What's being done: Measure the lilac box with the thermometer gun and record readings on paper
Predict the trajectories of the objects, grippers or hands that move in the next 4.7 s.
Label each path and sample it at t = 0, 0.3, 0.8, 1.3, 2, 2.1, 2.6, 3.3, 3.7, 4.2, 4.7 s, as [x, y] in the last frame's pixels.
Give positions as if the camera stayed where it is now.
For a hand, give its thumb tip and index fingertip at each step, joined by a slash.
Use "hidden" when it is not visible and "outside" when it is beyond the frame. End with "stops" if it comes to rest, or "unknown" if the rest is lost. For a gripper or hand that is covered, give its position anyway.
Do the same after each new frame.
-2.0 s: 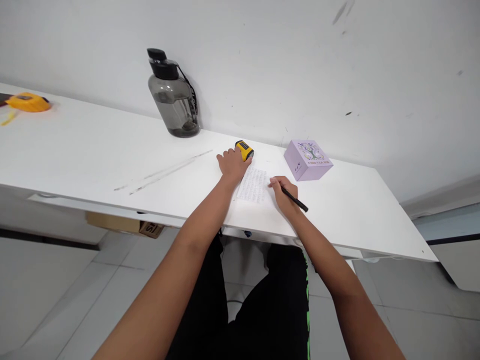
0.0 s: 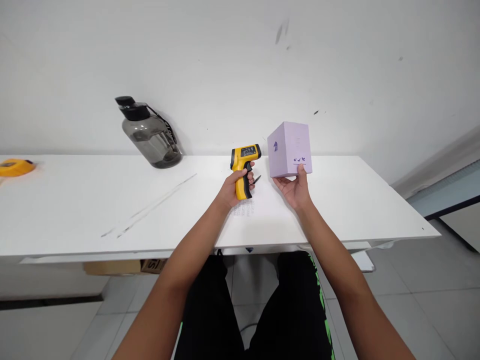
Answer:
yellow thermometer gun: [243, 166] [247, 169] [245, 168] [243, 167] [244, 170] [244, 170] [245, 169] [237, 166] [222, 162] [220, 168] [220, 173]
lilac box: [289, 149] [282, 151] [280, 153] [279, 153] [277, 155] [276, 155] [277, 154] [289, 155] [292, 163] stops
left hand: [248, 170]/[253, 165] [251, 173]/[257, 169] [252, 173]/[256, 167] [250, 172]/[255, 165] [250, 173]/[254, 169] [250, 173]/[253, 170] [252, 174]/[255, 171] [238, 165]/[243, 164] [233, 168]/[226, 166] [230, 177]/[214, 165] [232, 177]/[221, 165]
right hand: [301, 163]/[290, 163] [293, 166]/[286, 165] [289, 168]/[284, 165] [289, 168]/[284, 164] [286, 169]/[281, 167] [286, 169]/[280, 168] [289, 168]/[281, 167] [285, 171]/[310, 160] [284, 175]/[306, 164] [284, 175]/[304, 161] [258, 192]/[253, 184]

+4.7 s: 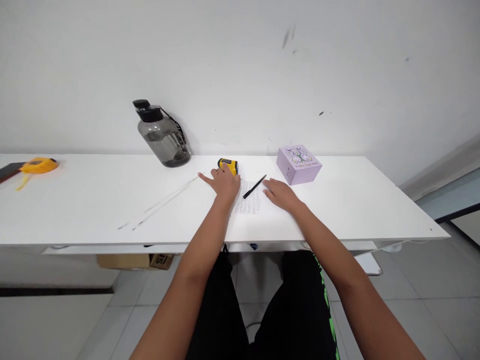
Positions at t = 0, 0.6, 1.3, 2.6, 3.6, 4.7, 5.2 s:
black pen: [254, 187] [260, 194] [258, 211] [273, 195] [272, 195] [270, 194] [282, 189]
left hand: [238, 175]/[228, 163] [255, 173]/[256, 172] [263, 186]/[258, 176] [264, 187]/[257, 181] [263, 187]/[257, 181] [263, 187]/[257, 181] [253, 172]/[252, 170]
right hand: [264, 190]/[259, 182] [264, 194]/[258, 185] [257, 211]/[256, 204] [257, 194]/[259, 206] [257, 193]/[259, 205] [259, 192]/[262, 205] [270, 177]/[268, 188]

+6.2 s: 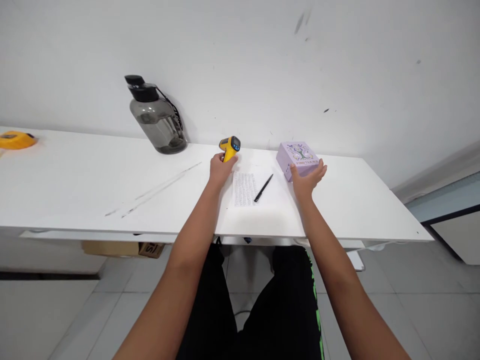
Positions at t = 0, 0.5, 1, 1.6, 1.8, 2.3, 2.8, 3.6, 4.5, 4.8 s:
yellow thermometer gun: [229, 149] [245, 153] [259, 161] [256, 162] stops
lilac box: [297, 160] [299, 159] [294, 149] [292, 147] [290, 147] stops
left hand: [237, 156]/[230, 156] [248, 165]/[253, 157] [261, 178]/[266, 167] [260, 177]/[267, 167] [259, 178]/[267, 167] [259, 179]/[267, 167] [259, 177]/[266, 166] stops
right hand: [292, 166]/[320, 159] [293, 165]/[327, 163] [314, 161]/[294, 157] [305, 162]/[294, 156] stops

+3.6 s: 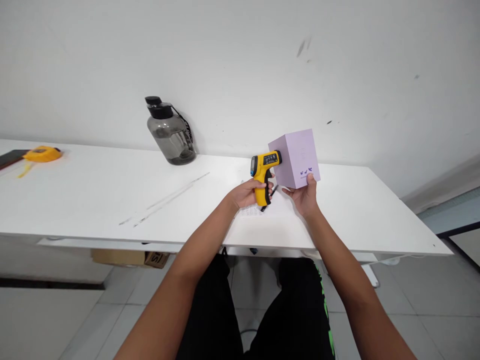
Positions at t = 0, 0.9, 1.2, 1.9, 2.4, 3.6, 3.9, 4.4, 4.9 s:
yellow thermometer gun: [263, 172] [262, 172] [261, 171] [258, 170] [265, 171] [242, 173] stops
lilac box: [295, 159] [295, 159] [294, 159] [296, 160] [301, 164] [303, 170] stops
black pen: [271, 195] [271, 195] [271, 195] [271, 195] [271, 195] [259, 199] [265, 192] [279, 200] [268, 199]
left hand: [267, 186]/[272, 177] [264, 186]/[271, 178] [264, 185]/[270, 178] [263, 176]/[268, 172] [272, 183]/[263, 171] [258, 184]/[244, 177] [254, 179]/[242, 174] stops
right hand: [310, 172]/[298, 169] [309, 172]/[297, 169] [308, 172]/[298, 168] [303, 173]/[305, 171] [304, 173]/[322, 172] [267, 196]/[263, 197] [268, 197]/[265, 187] [264, 188]/[259, 202] [254, 199]/[261, 210]

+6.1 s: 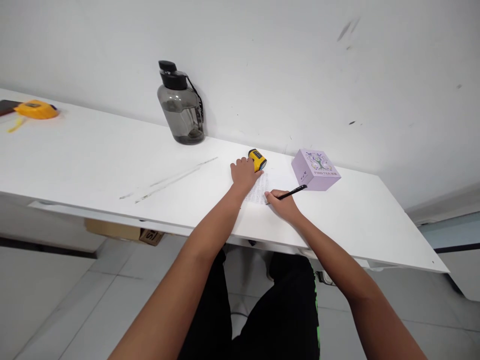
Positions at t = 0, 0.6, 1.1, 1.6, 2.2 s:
left hand: [262, 170]/[252, 163] [262, 170]/[252, 163] [262, 171]/[250, 163] [262, 170]/[251, 163] [258, 188]/[247, 176]
right hand: [265, 193]/[270, 205] [267, 192]/[273, 203] [269, 191]/[275, 202] [273, 189]/[278, 201] [281, 189]/[280, 181]

